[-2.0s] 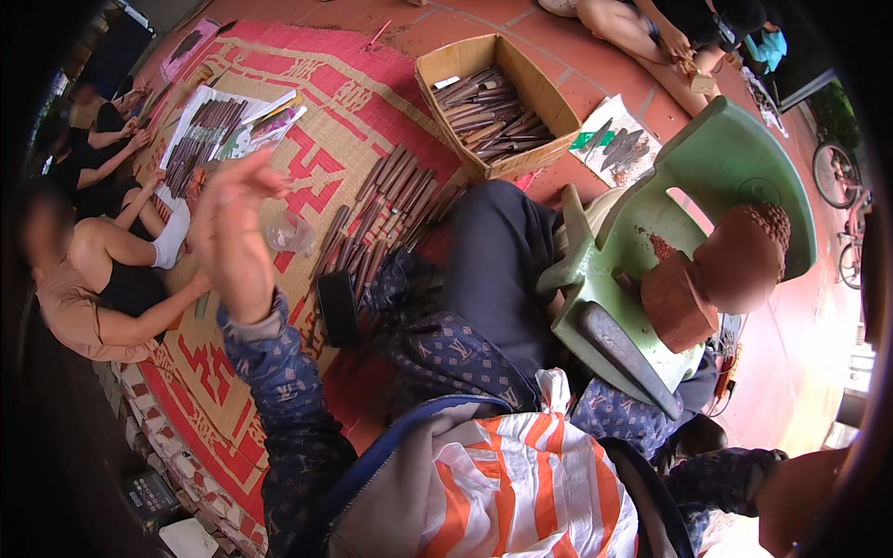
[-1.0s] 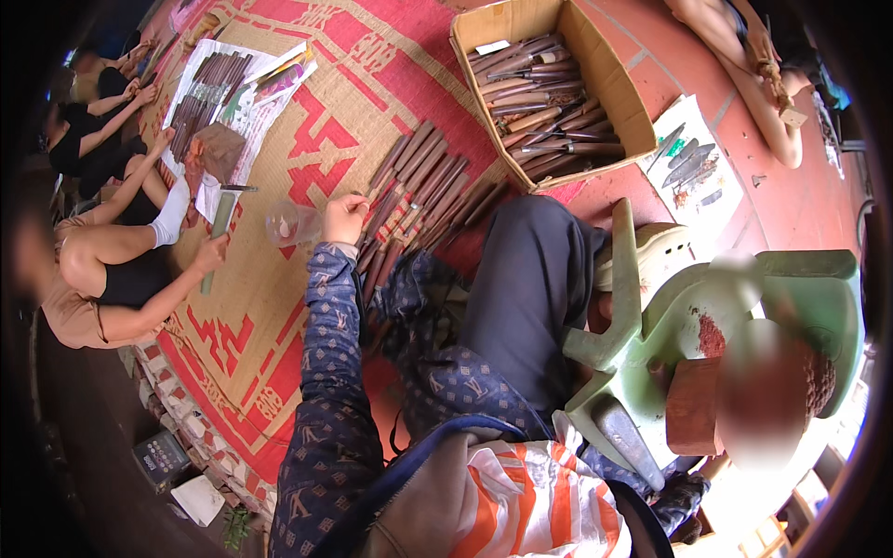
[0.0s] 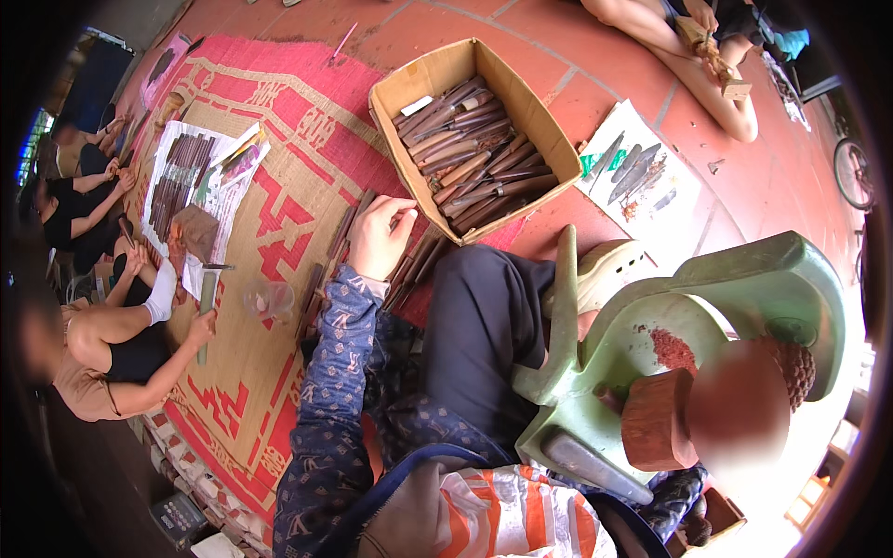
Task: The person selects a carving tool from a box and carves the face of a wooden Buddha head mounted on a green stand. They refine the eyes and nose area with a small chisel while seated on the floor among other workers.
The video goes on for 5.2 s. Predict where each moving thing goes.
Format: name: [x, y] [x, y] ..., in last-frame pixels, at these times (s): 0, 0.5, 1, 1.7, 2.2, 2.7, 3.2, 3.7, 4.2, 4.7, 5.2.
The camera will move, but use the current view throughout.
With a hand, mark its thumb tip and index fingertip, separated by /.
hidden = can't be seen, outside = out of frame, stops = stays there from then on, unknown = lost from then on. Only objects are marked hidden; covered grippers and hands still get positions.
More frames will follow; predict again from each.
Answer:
small chisel with brown wooden handle: hidden hidden hidden hidden hidden hidden hidden [456, 158] [580, 358] [630, 522] [672, 534]
left hand: [412, 214]/[412, 205] [478, 183]/[480, 169] [480, 190]/[475, 184] [475, 195]/[477, 191] [394, 153]/[391, 143] [454, 170]/[452, 160] [449, 182]/[442, 166] [437, 200]/[439, 190] [542, 425]/[557, 399] [607, 551]/[640, 541] [609, 523]/[627, 520]
right hand: [709, 425]/[706, 422] [707, 420]/[705, 418] [707, 416]/[705, 415] [706, 414]/[705, 413] [707, 414]/[706, 414] [710, 415]/[710, 415] [713, 411]/[715, 411] [714, 407]/[708, 411] [737, 453]/[735, 445] [621, 519]/[641, 513] [672, 550]/[674, 528]

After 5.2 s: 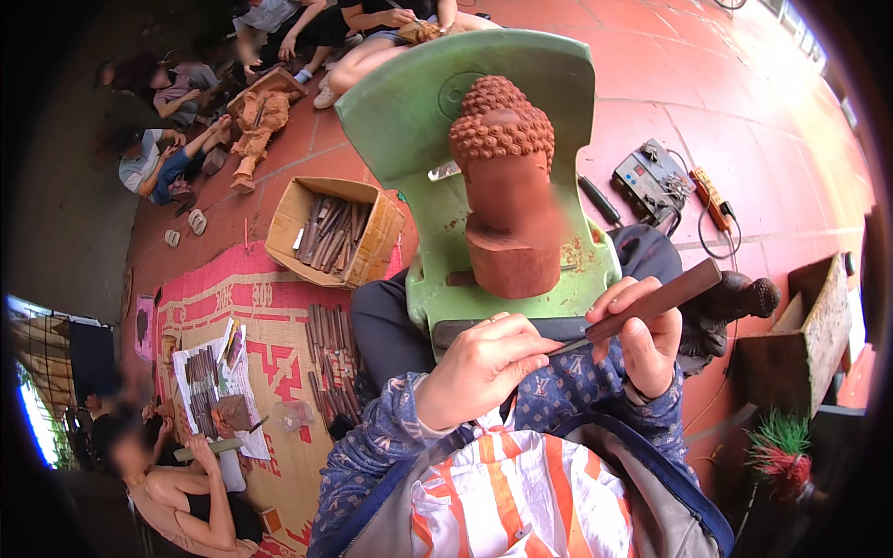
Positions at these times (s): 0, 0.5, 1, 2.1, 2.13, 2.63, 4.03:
small chisel with brown wooden handle: [631, 312] [625, 310] [605, 315] [629, 180] [629, 179] [619, 176] [585, 164]
left hand: [540, 360]/[556, 344] [521, 346]/[512, 345] [498, 299]/[488, 273] [551, 187]/[427, 133] [551, 187]/[427, 133] [548, 184]/[426, 131] [557, 184]/[448, 120]
right hand: [634, 321]/[615, 304] [638, 316]/[617, 296] [590, 322]/[571, 306] [632, 170]/[617, 183] [630, 169]/[616, 182] [623, 163]/[613, 176] [608, 151]/[601, 167]

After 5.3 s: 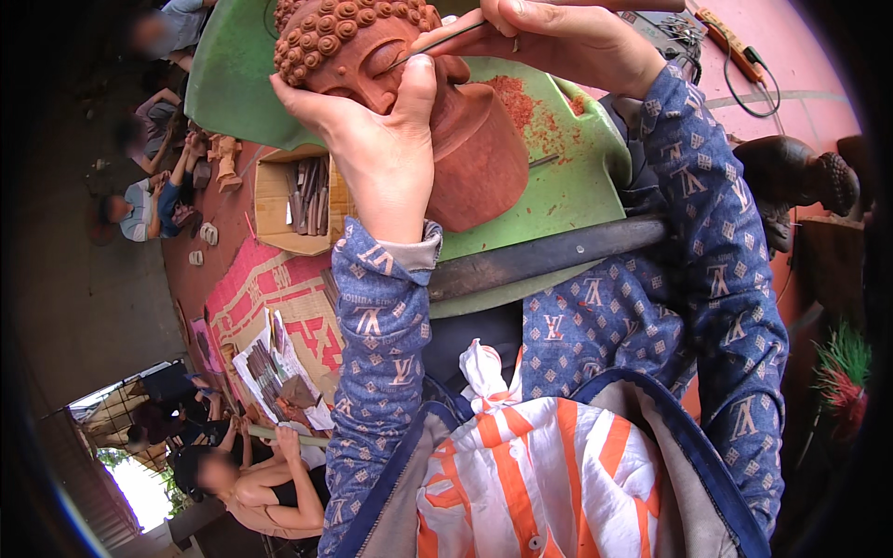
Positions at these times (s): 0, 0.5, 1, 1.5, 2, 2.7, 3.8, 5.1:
small chisel with brown wooden handle: [547, 4] [562, 10] [555, 12] [557, 14] [568, 26] [562, 27] [558, 27] [567, 46]
right hand: outside/[519, 15] outside/[527, 22] outside/[526, 23] outside/[522, 30] [544, 4]/[522, 41] [545, 12]/[541, 38] [516, 14]/[518, 40] [519, 32]/[520, 56]

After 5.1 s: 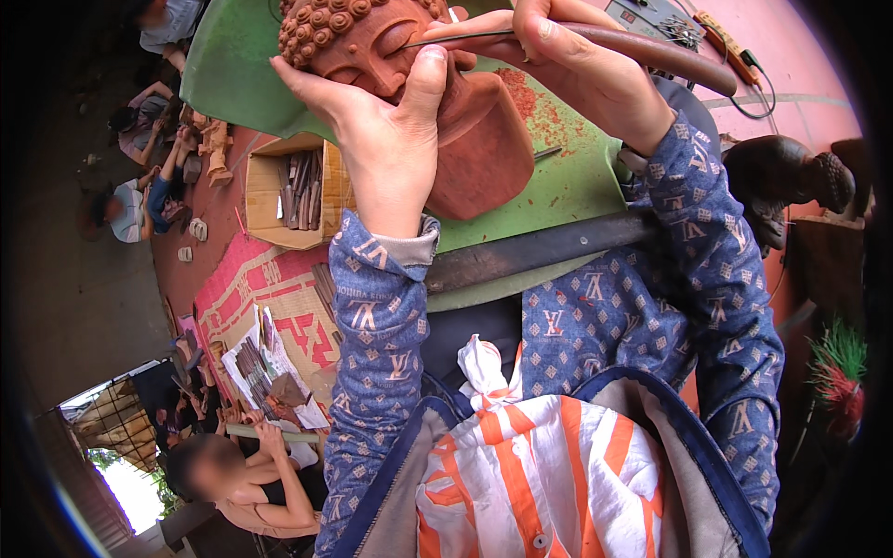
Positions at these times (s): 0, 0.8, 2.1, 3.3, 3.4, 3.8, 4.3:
small chisel with brown wooden handle: [583, 35] [586, 35] [582, 57] [584, 68] [582, 61] [585, 61] [577, 78]
left hand: [462, 49]/[277, 48] [472, 46]/[283, 25] [457, 58]/[281, 51] [446, 50]/[293, 38] [447, 49]/[295, 38] [447, 49]/[292, 36] [431, 51]/[291, 45]
right hand: [538, 18]/[535, 42] [563, 24]/[548, 48] [546, 50]/[537, 68] [522, 69]/[533, 76] [524, 57]/[527, 72] [512, 70]/[528, 73] [492, 86]/[517, 89]

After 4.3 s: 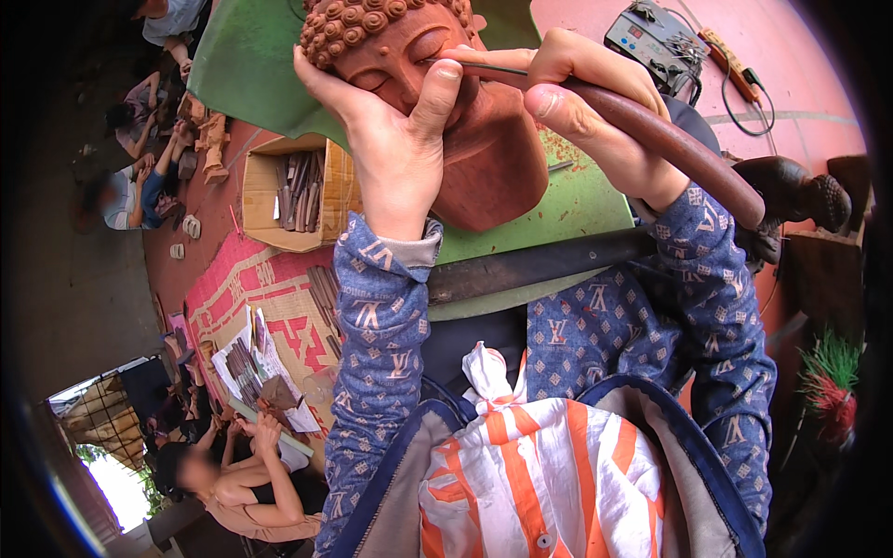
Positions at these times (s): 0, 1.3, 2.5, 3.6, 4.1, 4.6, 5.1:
small chisel with brown wooden handle: [606, 102] [608, 98] [630, 88] [599, 19] [603, 20] [610, 19] [614, 23]
left hand: [459, 61]/[309, 42] [488, 82]/[317, 37] [490, 83]/[313, 28] [494, 87]/[352, 29] [486, 82]/[341, 30] stops
right hand: [526, 104]/[543, 107] [560, 71]/[545, 94] [593, 88]/[584, 99] [577, 10]/[574, 29] [574, 19]/[565, 33] [590, 17]/[580, 31] [574, 25]/[566, 35]

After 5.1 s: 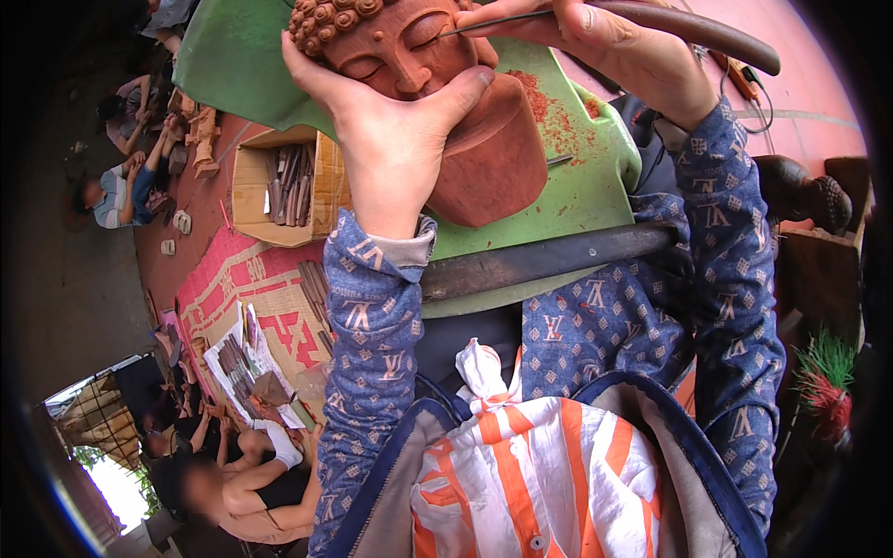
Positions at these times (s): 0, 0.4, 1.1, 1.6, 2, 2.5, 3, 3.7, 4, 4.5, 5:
small chisel with brown wooden handle: [624, 13] [618, 10] [619, 15] [624, 22] [622, 15] [623, 18] [626, 34] [627, 36] [628, 44] stops
left hand: [485, 72]/[327, 15] [490, 70]/[338, 15] [485, 72]/[326, 18] [484, 73]/[323, 21] [487, 73]/[324, 17] [483, 69]/[321, 16] [483, 73]/[318, 16] [487, 71]/[315, 11] [483, 72]/[312, 16] [486, 77]/[315, 22] [487, 69]/[307, 19]
right hand: [582, 13]/[572, 24] [606, 2]/[593, 20] [597, 12]/[582, 30] [590, 19]/[574, 31] [583, 18]/[573, 31] [597, 12]/[580, 28] [589, 27]/[576, 41] [601, 33]/[582, 43] [597, 42]/[578, 51] [595, 42]/[579, 55] [590, 46]/[575, 56]

